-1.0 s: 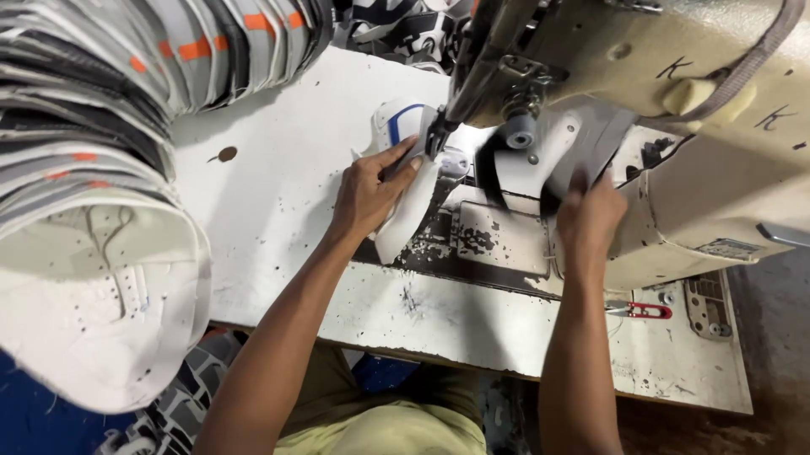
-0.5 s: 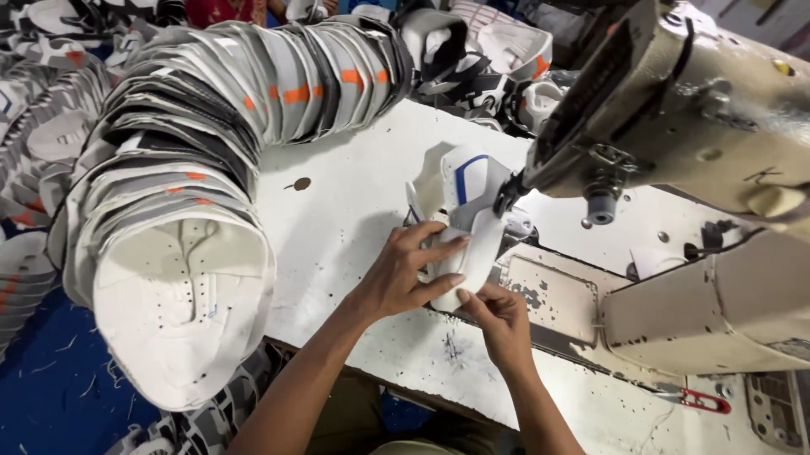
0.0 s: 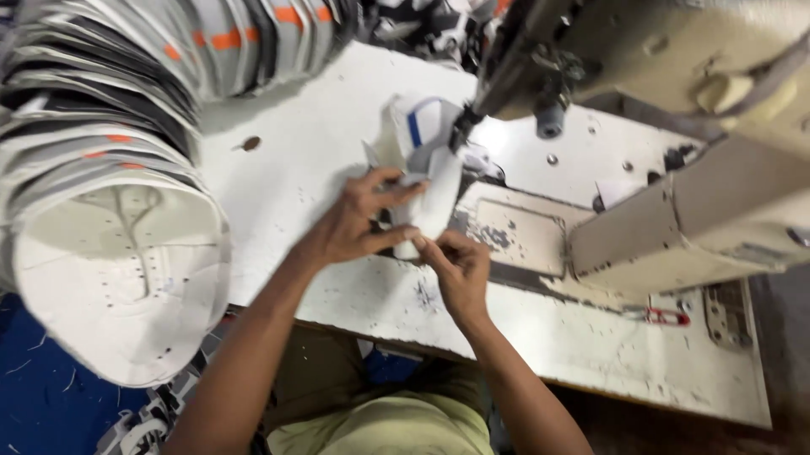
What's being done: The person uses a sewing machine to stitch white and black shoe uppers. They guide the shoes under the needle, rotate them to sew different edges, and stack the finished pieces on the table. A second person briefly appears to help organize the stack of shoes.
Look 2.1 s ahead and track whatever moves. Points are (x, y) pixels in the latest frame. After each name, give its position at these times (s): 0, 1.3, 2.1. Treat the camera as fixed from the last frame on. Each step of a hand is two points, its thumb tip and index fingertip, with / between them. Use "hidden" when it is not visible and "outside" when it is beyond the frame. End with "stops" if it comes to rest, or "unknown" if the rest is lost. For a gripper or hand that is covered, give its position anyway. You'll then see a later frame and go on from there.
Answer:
white shoe upper with blue stripe: (427, 177) (398, 161) (420, 202)
left hand: (415, 236)/(424, 185) (441, 165)/(426, 133) (443, 201)/(437, 159)
right hand: (420, 241)/(419, 248) (445, 188)/(444, 180) (463, 185)/(456, 181)

